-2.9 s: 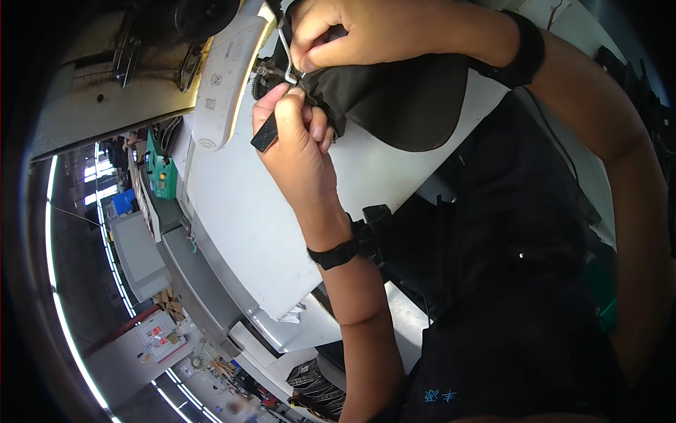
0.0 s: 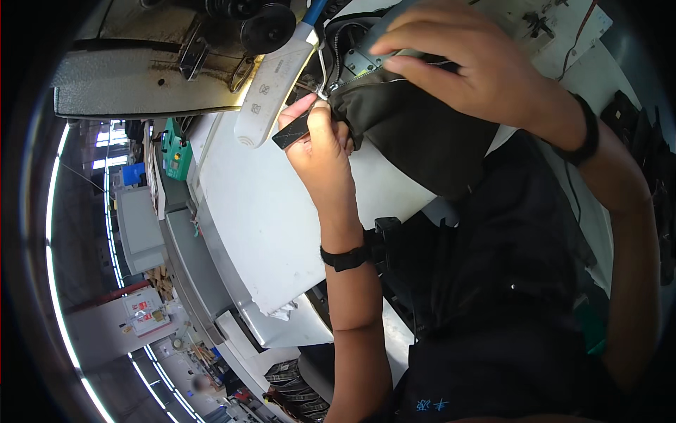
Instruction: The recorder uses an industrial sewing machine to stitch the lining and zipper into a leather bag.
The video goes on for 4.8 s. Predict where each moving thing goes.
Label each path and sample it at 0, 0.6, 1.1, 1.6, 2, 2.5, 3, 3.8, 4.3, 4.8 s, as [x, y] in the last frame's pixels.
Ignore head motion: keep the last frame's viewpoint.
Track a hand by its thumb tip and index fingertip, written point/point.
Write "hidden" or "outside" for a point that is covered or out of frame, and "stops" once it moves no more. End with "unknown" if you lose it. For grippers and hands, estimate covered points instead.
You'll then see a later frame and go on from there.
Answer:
dark leather zipper bag: [407, 118] [406, 126] [401, 124] [423, 120] [392, 130] [404, 128] [404, 118] [405, 115] stops
left hand: [321, 101]/[313, 98] [327, 106]/[316, 100] [326, 112]/[314, 100] [340, 100]/[322, 97] [307, 121]/[297, 111] [310, 127]/[309, 113] [340, 99]/[321, 99] [341, 93]/[329, 98] [342, 96]/[336, 101] [336, 97]/[320, 100]
right hand: [405, 68]/[384, 59] [347, 84]/[352, 77] [390, 101]/[395, 81] [357, 82]/[351, 79] [326, 96]/[329, 85] [336, 96]/[315, 102] [368, 76]/[333, 81] [371, 73]/[344, 76] [365, 73]/[332, 76] [359, 81]/[343, 75]

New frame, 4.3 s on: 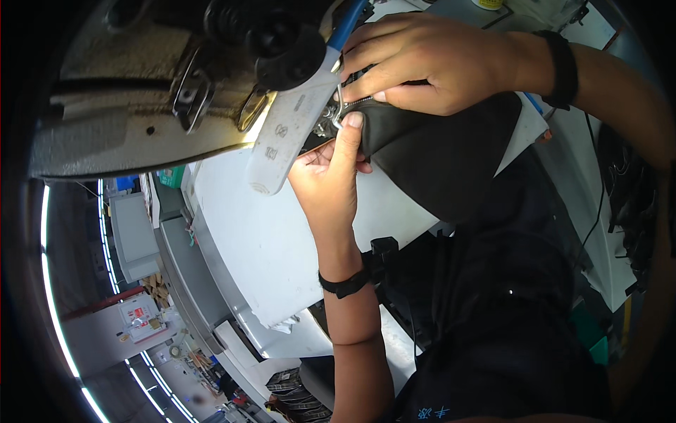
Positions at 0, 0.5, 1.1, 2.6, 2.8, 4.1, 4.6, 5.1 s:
dark leather zipper bag: [428, 137] [428, 141] [432, 148] [416, 120] [420, 117] [408, 132] [400, 135] [422, 136]
left hand: [357, 115]/[349, 118] [351, 115]/[331, 115] [351, 113]/[335, 113] [350, 161]/[326, 138] [325, 128]/[347, 110] [304, 79]/[303, 57] [301, 74]/[294, 58] [400, 126]/[325, 125]
right hand: [385, 93]/[348, 94] [380, 103]/[361, 93] [391, 117]/[364, 101] [356, 55]/[337, 31] [341, 53]/[325, 34] [410, 89]/[364, 78] [405, 100]/[368, 103] [403, 98]/[362, 96]

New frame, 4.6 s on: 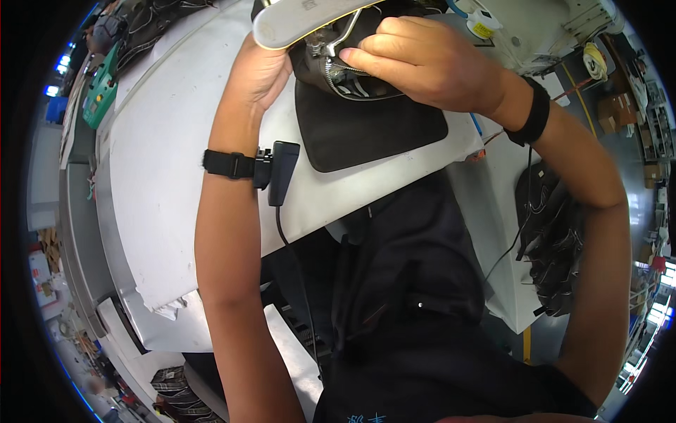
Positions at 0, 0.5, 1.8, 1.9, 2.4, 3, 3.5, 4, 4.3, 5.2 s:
dark leather zipper bag: [357, 106] [383, 108] [371, 139] [370, 133] [384, 133] [354, 150] [324, 147] [321, 148] [323, 143] [301, 135]
left hand: [290, 21]/[293, 6] [362, 96]/[297, 66] [334, 116]/[314, 85] [327, 98]/[308, 80] [330, 106]/[306, 68] [315, 105]/[310, 68] [296, 97]/[301, 87] [304, 87]/[300, 75] [299, 78]/[302, 68] [292, 48]/[288, 42]
right hand: [381, 71]/[351, 58] [380, 69]/[349, 50] [358, 82]/[340, 56] [357, 81]/[342, 59] [356, 71]/[342, 52] [317, 90]/[325, 111] [321, 97]/[331, 120] [317, 97]/[336, 123] [314, 75]/[331, 118] [309, 76]/[326, 109]

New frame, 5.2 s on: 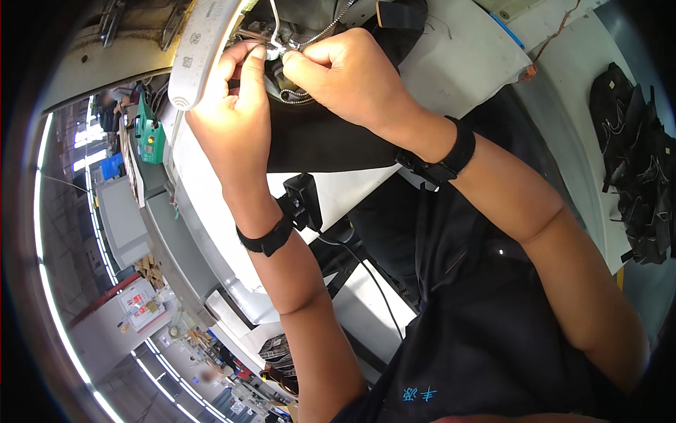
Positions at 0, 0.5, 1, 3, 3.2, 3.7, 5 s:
dark leather zipper bag: [312, 118] [322, 124] [330, 127] [271, 122] [271, 126] [273, 129] [325, 107]
left hand: [259, 52]/[254, 47] [279, 68]/[279, 59] [287, 71]/[283, 64] [321, 75]/[305, 58] [324, 73]/[307, 58] [328, 68]/[310, 56] [298, 61]/[290, 56]
right hand: [291, 64]/[328, 83] [292, 72]/[328, 92] [297, 77]/[333, 94] [312, 81]/[325, 98] [314, 80]/[327, 97] [315, 73]/[323, 94] [317, 67]/[337, 88]

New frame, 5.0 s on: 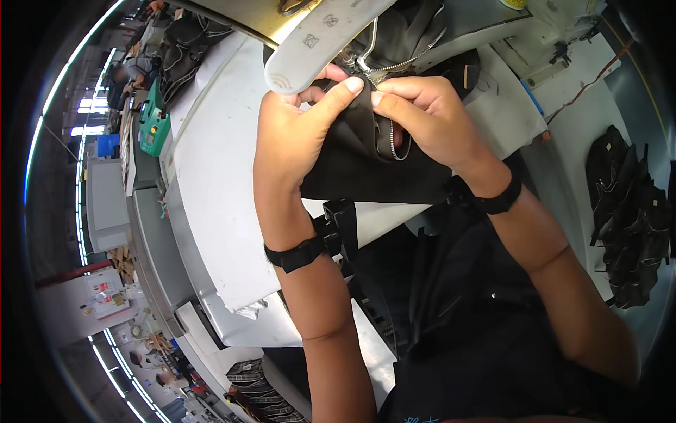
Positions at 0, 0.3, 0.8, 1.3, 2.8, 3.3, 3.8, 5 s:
dark leather zipper bag: [370, 137] [372, 135] [368, 137] [366, 134] [410, 151] [390, 145] [383, 143] [388, 150]
left hand: [354, 86]/[343, 78] [358, 85]/[345, 77] [351, 84]/[339, 73] [352, 84]/[346, 79] [375, 104]/[345, 81] [341, 102]/[337, 83] [355, 78]/[338, 79] [348, 92]/[343, 80]
right hand: [374, 97]/[386, 122] [377, 94]/[379, 117] [375, 94]/[393, 123] [373, 88]/[393, 119] [383, 92]/[379, 101] [368, 81]/[371, 91] [371, 82]/[375, 95] [370, 79]/[398, 111]

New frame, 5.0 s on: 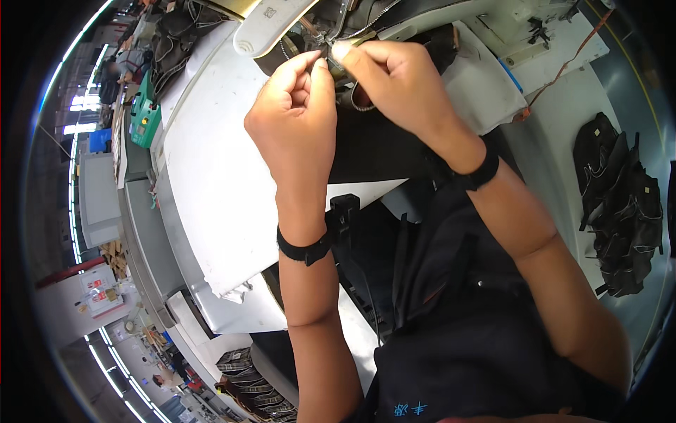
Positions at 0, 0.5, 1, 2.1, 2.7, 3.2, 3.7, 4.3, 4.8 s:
dark leather zipper bag: [359, 122] [366, 127] [384, 128] [399, 133] [363, 119] [306, 142] [349, 136] [372, 148] [388, 140]
left hand: [320, 68]/[316, 57] [333, 74]/[327, 62] [345, 90]/[333, 60] [352, 84]/[332, 59] [346, 159]/[338, 145] [256, 166]/[257, 135] [323, 200]/[328, 195] [367, 158]/[341, 124] [384, 142]/[372, 127]
right hand: [341, 56]/[370, 86] [342, 76]/[356, 99] [345, 74]/[351, 94] [348, 68]/[350, 90] [364, 105]/[391, 91] [336, 146]/[376, 97] [409, 194]/[428, 182] [365, 94]/[352, 92] [411, 140]/[403, 129]

